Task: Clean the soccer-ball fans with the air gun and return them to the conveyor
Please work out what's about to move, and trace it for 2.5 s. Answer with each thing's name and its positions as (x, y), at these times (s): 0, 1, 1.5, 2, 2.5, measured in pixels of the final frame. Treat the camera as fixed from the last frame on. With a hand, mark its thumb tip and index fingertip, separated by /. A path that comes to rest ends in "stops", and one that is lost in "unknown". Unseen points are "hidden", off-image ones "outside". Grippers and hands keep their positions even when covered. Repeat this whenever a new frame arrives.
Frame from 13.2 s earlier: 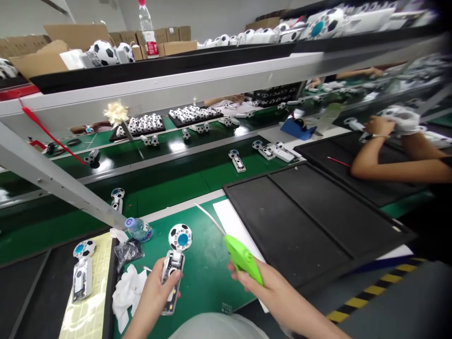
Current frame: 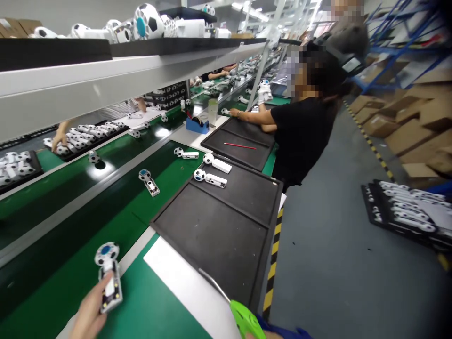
white soccer-ball fan: (109, 275) (114, 235) (117, 218) stops
white soccer-ball fan: (210, 178) (208, 209) (207, 236) outside outside

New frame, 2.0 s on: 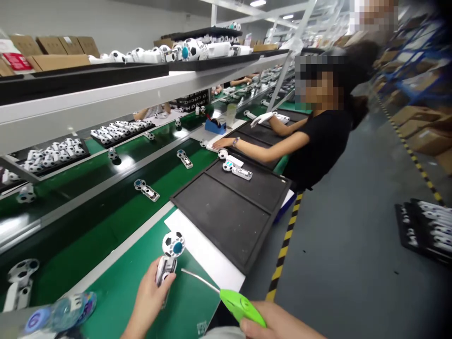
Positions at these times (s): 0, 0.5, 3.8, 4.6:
green air gun: (242, 308) (222, 320) hidden (224, 305)
white soccer-ball fan: (169, 264) (165, 284) (159, 180) (159, 180)
white soccer-ball fan: (20, 284) (20, 284) (148, 247) (157, 269)
left hand: (174, 272)/(166, 261) (164, 298)/(160, 279) (153, 255)/(154, 257) (160, 283)/(158, 278)
right hand: (237, 323)/outside (222, 333)/outside unknown

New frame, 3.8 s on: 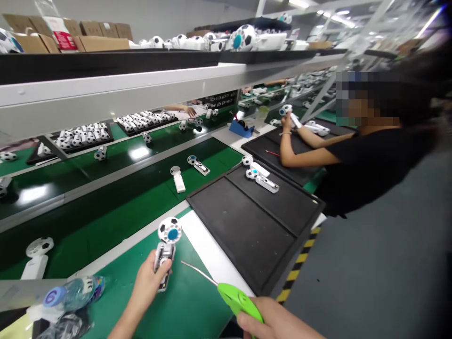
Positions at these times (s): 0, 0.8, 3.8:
white soccer-ball fan: (167, 250) (169, 260) (167, 175)
white soccer-ball fan: (37, 259) (37, 259) (172, 272)
left hand: (169, 258)/(168, 259) (175, 292)/(171, 283) (177, 278)/(177, 280)

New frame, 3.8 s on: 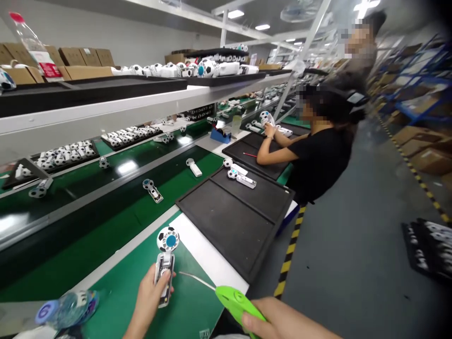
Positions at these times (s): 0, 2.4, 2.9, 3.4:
white soccer-ball fan: (166, 264) hidden (163, 185) (163, 185)
white soccer-ball fan: (242, 178) hidden (246, 175) (192, 236)

